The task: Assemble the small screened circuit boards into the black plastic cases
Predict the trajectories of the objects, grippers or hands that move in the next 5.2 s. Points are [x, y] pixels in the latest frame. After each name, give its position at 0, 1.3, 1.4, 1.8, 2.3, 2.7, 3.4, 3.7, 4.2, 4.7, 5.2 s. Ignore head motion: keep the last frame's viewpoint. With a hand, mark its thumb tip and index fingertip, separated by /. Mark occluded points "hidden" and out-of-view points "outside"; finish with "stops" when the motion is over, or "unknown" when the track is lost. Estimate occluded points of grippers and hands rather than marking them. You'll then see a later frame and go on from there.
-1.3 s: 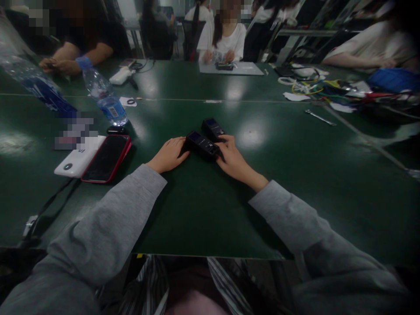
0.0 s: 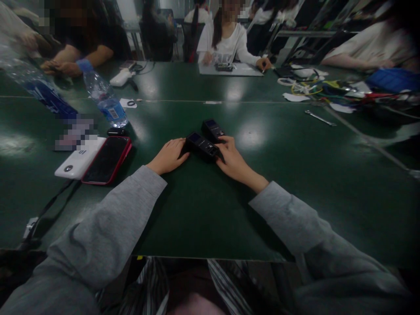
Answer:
black plastic case: [212, 130] [212, 130] [212, 130] [221, 138] [259, 117] [250, 129] [265, 129] stops
black plastic case: [201, 146] [201, 146] [201, 146] [201, 146] [201, 146] [201, 146] [223, 133] [238, 118] [203, 142] [201, 143] [191, 138]
small circuit board with screen: hidden hidden hidden hidden hidden hidden hidden [224, 135] [226, 131] [211, 134] [212, 137]
left hand: [189, 154]/[188, 143] [189, 154]/[187, 143] [189, 154]/[188, 143] [188, 154]/[189, 143] [188, 153]/[188, 143] [189, 154]/[188, 143] [189, 154]/[189, 143] [185, 147]/[187, 140] [188, 146]/[194, 136] [194, 152]/[199, 137] [191, 150]/[193, 135]
right hand: [217, 158]/[211, 147] [216, 159]/[212, 147] [218, 156]/[213, 147] [222, 148]/[226, 131] [258, 129]/[271, 112] [252, 130]/[260, 116] [225, 141]/[231, 128] [237, 134]/[253, 113] [225, 139]/[228, 124] [210, 155]/[209, 136] [221, 150]/[216, 138]

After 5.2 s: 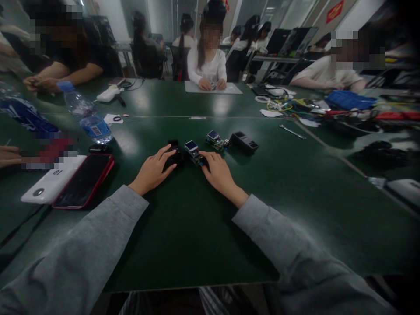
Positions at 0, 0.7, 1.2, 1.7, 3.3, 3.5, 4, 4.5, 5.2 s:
right hand: [204, 165]/[199, 153] [237, 150]/[240, 134] [247, 147]/[249, 138] [247, 146]/[251, 139] [317, 197]/[332, 175] [224, 183]/[227, 163] [212, 160]/[211, 146] [221, 153]/[219, 146] [222, 148]/[223, 146]

